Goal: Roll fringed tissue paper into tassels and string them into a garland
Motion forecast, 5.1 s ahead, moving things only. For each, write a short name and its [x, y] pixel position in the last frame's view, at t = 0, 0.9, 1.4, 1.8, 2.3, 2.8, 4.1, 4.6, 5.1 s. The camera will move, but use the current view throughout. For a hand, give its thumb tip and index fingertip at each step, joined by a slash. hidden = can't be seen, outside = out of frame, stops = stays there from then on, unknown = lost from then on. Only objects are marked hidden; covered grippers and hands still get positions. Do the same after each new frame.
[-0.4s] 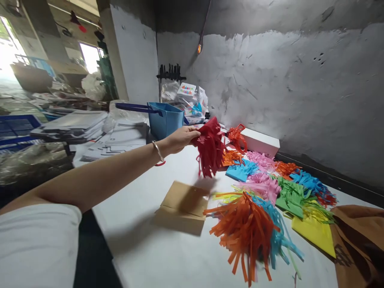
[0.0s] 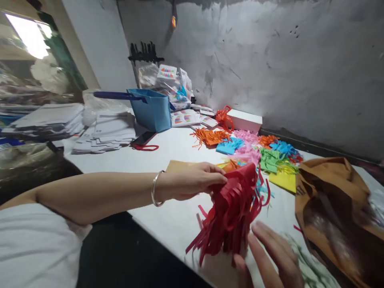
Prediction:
stack of folded red fringed tissue: [231, 206] [240, 249] [238, 250] [239, 242] [241, 252] [248, 249] [249, 248] [248, 249] [245, 250]
crumpled pale green cloth: [309, 264] [309, 264] [309, 264] [309, 264] [309, 264] [307, 258] [305, 254] [308, 261] [320, 278]
left hand: [232, 182]/[225, 188] [236, 224]/[239, 226] [235, 232]/[237, 229] [237, 229]/[240, 224] [244, 240]/[244, 235] [243, 232]/[241, 227] [244, 234]/[242, 231] [244, 233]/[243, 230] [243, 239]/[247, 236]

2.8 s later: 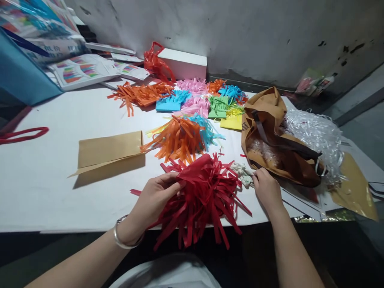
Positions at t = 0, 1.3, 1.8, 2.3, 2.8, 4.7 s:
stack of folded red fringed tissue: [199, 192] [199, 191] [196, 192] [191, 194] [191, 193] [76, 138]
crumpled pale green cloth: [246, 174] [245, 172] [247, 175] [246, 186] stops
left hand: [187, 184]/[188, 180] [188, 185]/[189, 182] [188, 184]/[190, 181] [188, 189]/[192, 184] [191, 190]/[194, 184] [34, 110]/[36, 111]
right hand: [254, 175]/[252, 177] [252, 176]/[250, 171] [252, 172]/[252, 177] [193, 206]/[194, 199] [199, 195]/[197, 200] [225, 161]/[228, 160]

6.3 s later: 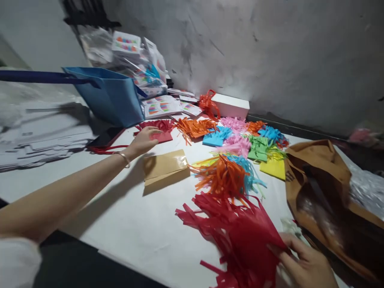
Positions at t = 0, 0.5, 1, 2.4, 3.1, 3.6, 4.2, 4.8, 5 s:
red fringed tissue sheet: hidden outside outside [279, 252] outside [230, 248] [233, 247] [230, 251] [228, 245]
left hand: [168, 141]/[167, 137] [281, 265]/[277, 262] unknown

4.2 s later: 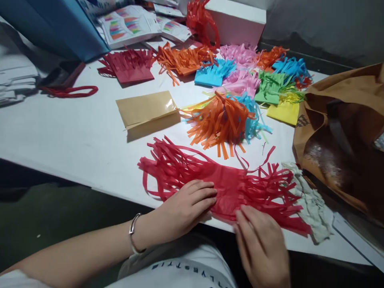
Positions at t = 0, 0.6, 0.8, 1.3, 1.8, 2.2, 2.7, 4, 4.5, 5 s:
red fringed tissue sheet: [225, 186] [222, 188] [220, 183] [219, 183] [218, 184] [217, 183] [215, 181] [215, 182] [224, 188] [224, 182]
left hand: [213, 213]/[220, 203] [200, 180]/[202, 186] [207, 172]/[203, 176] [216, 181]/[212, 170] [202, 183]/[198, 188] [206, 173]/[197, 179] [208, 186]/[210, 189] [212, 189]/[208, 192] [211, 186]/[207, 188] [218, 187]/[210, 191]
right hand: [245, 226]/[241, 213] [237, 190]/[234, 189] [234, 180]/[236, 182] [226, 193]/[221, 189] [232, 197]/[230, 196] [232, 188]/[229, 184] [221, 194]/[216, 188] [221, 197]/[215, 197] [238, 196]/[236, 199] [227, 196]/[222, 191]

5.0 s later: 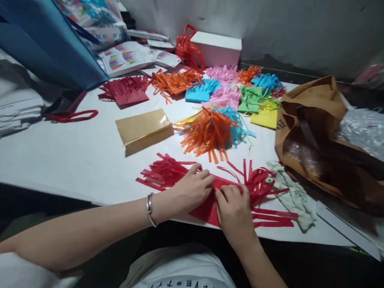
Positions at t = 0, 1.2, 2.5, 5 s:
red fringed tissue sheet: [216, 184] [217, 182] outside hidden
left hand: [211, 189]/[204, 194] [206, 180]/[207, 188] [268, 216]/[286, 209] [325, 207]/[309, 202]
right hand: [219, 196]/[214, 192] [228, 191]/[224, 192] outside/[373, 251] unknown

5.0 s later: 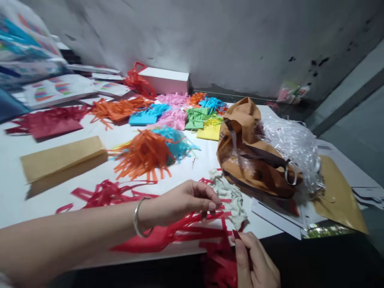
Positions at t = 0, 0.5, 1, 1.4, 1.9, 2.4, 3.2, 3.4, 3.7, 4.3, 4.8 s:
red fringed tissue sheet: hidden [159, 276] outside outside [128, 281] [147, 131] [126, 130] stops
red fringed tissue sheet: [147, 234] [147, 234] [147, 234] [147, 234] [147, 234] [119, 228] [132, 236] [132, 230] [135, 224] [135, 221] [131, 229]
left hand: [220, 207]/[217, 206] [156, 245]/[159, 233] [134, 267]/[142, 255] [135, 265]/[141, 253] [122, 259]/[122, 253] [91, 120]/[102, 115] [111, 264]/[126, 253] [111, 249]/[125, 249] [117, 227]/[121, 238] [124, 216]/[121, 227] [122, 242]/[131, 246]

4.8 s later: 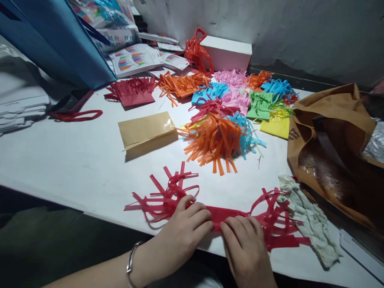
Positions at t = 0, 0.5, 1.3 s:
left hand: [207, 225]/[213, 231] [202, 203]/[198, 211] [202, 215]/[202, 222]
right hand: [228, 233]/[222, 226] [236, 208]/[235, 213] [236, 226]/[231, 225]

